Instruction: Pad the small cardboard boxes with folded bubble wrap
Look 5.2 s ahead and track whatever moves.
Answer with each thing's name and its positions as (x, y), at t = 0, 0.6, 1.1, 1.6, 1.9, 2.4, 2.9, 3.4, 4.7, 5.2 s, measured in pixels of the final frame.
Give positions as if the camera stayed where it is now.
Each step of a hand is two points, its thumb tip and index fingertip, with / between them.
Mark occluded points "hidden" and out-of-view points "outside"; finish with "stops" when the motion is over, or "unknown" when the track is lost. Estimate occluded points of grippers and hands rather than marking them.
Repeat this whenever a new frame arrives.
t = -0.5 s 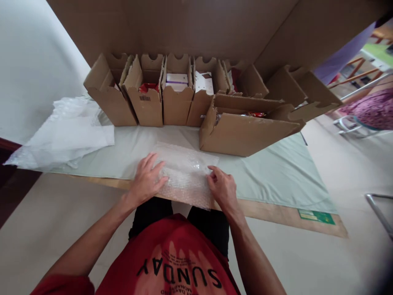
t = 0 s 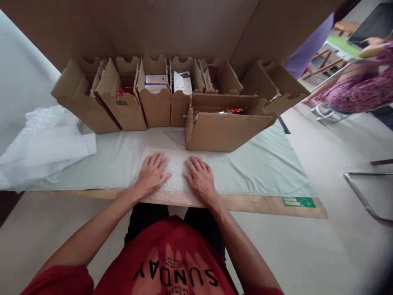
clear bubble wrap sheet: (175, 175) (175, 175) (180, 177) (178, 172) (177, 174) (180, 173) (183, 173) (175, 173) (168, 170) (169, 170)
left hand: (165, 171)/(165, 158) (158, 202)/(165, 185) (151, 189)/(153, 191) (150, 175)/(148, 177) (148, 174)/(147, 166) (178, 183)/(182, 169) (176, 181)/(176, 168) (147, 171)/(147, 172) (163, 190)/(174, 182) (159, 184)/(164, 185)
right hand: (187, 171)/(187, 161) (199, 203)/(194, 199) (213, 193)/(212, 187) (210, 177)/(210, 183) (208, 175)/(209, 181) (209, 175)/(214, 167) (206, 171)/(208, 162) (203, 171)/(204, 169) (184, 184)/(184, 175) (187, 189)/(189, 164)

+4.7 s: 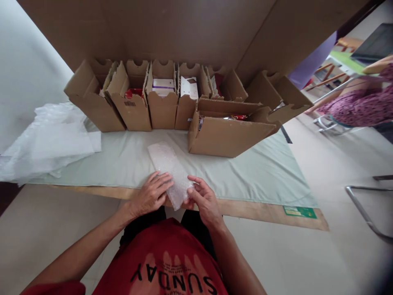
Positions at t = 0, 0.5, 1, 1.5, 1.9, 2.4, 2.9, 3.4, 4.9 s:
clear bubble wrap sheet: (171, 172) (171, 172) (169, 169) (168, 169) (168, 169) (168, 171) (167, 169) (167, 170) (203, 169)
left hand: (164, 192)/(176, 184) (161, 185)/(166, 186) (159, 173)/(159, 172) (157, 170)/(154, 156) (157, 171)/(155, 156) (157, 179)/(162, 177) (158, 166)/(156, 169) (158, 167)/(155, 167) (192, 176)/(193, 171)
right hand: (187, 187)/(187, 178) (188, 192)/(192, 168) (179, 176)/(178, 180) (177, 175)/(177, 178) (173, 185)/(170, 182) (172, 187)/(172, 179) (175, 166)/(175, 159) (175, 166)/(176, 163) (217, 163)/(225, 168)

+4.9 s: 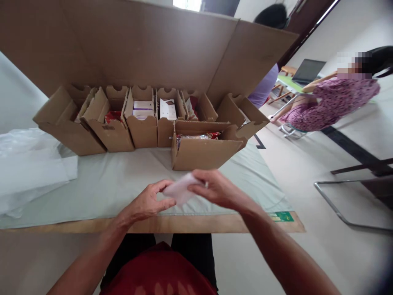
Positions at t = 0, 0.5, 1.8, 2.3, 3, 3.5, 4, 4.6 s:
clear bubble wrap sheet: (182, 188) (238, 124) hidden hidden hidden hidden hidden hidden
small cardboard box with clear and red snack packet: (204, 146) (211, 142) (203, 146) (203, 146) (205, 151) (211, 156) (172, 149) (248, 184)
left hand: (173, 197)/(174, 191) (192, 154)/(197, 156) (191, 155)/(195, 156) (185, 147)/(189, 134) (188, 158)/(182, 144) (174, 166)/(172, 152) (146, 167)/(146, 155) (215, 173)/(216, 154)
right hand: (194, 182)/(202, 186) (242, 125)/(252, 130) unknown

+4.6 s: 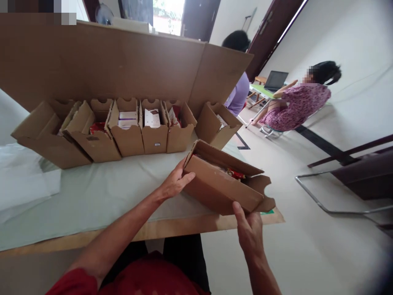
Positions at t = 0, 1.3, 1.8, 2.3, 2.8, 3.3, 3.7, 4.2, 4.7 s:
small cardboard box with clear and red snack packet: (224, 180) (210, 144) (201, 125) (200, 122) stops
small cardboard box with dark red and white packet: (179, 127) (179, 127) (179, 127) (179, 127) (179, 126) (178, 126) (178, 131) (181, 154) (183, 173)
left hand: (194, 172)/(195, 155) (192, 169)/(189, 159) (194, 171)/(191, 160) (193, 171)/(191, 159) (194, 170)/(192, 160) (193, 171)/(192, 160) (195, 174)/(195, 165) (178, 211)/(182, 202) (156, 214)/(158, 198)
right hand: (233, 200)/(234, 193) (202, 176)/(210, 160) (194, 152)/(197, 140) (182, 138)/(182, 124) (183, 135)/(181, 130) (183, 133)/(180, 131) (184, 139)/(182, 138) (183, 172)/(177, 170) (219, 200)/(217, 187)

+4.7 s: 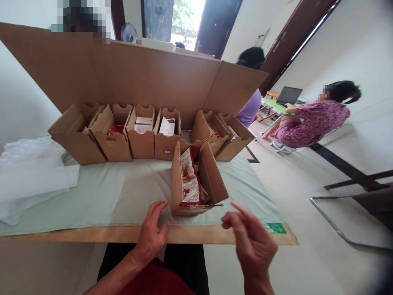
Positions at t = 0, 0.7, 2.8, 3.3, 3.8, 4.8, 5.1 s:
clear bubble wrap sheet: (31, 184) (31, 184) (31, 184) (31, 184) (19, 204) (159, 206) (156, 213)
small cardboard box with dark red and white packet: (195, 179) (202, 180) (201, 156) stops
left hand: (164, 217)/(167, 202) (167, 171)/(177, 174) (143, 182)/(144, 169) outside outside (122, 218)/(119, 224) (125, 218)/(119, 225)
right hand: (231, 209)/(230, 196) (185, 223)/(194, 205) unknown

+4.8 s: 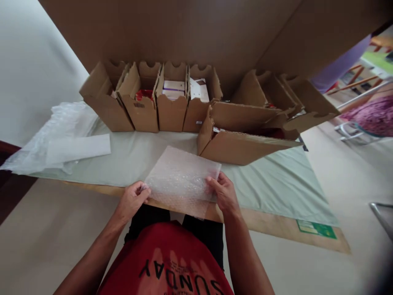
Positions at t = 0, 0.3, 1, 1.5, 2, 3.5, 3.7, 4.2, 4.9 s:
clear bubble wrap sheet: (181, 180) (180, 185) (184, 195) (188, 186) (186, 183) (188, 181) (186, 177) (179, 175) (176, 173)
left hand: (150, 189)/(147, 193) (153, 189)/(148, 194) (140, 198)/(143, 183) (163, 188)/(163, 191) (162, 183)/(161, 170) (161, 171)/(166, 161) (165, 165)/(167, 151) (171, 192)/(178, 188) (164, 183)/(167, 171)
right hand: (206, 175)/(208, 171) (211, 193)/(222, 175) (217, 208)/(212, 204) (223, 204)/(220, 212) (216, 190)/(217, 196) (214, 195)/(208, 189) (205, 198)/(203, 192) (207, 203)/(214, 187) (183, 178)/(185, 168)

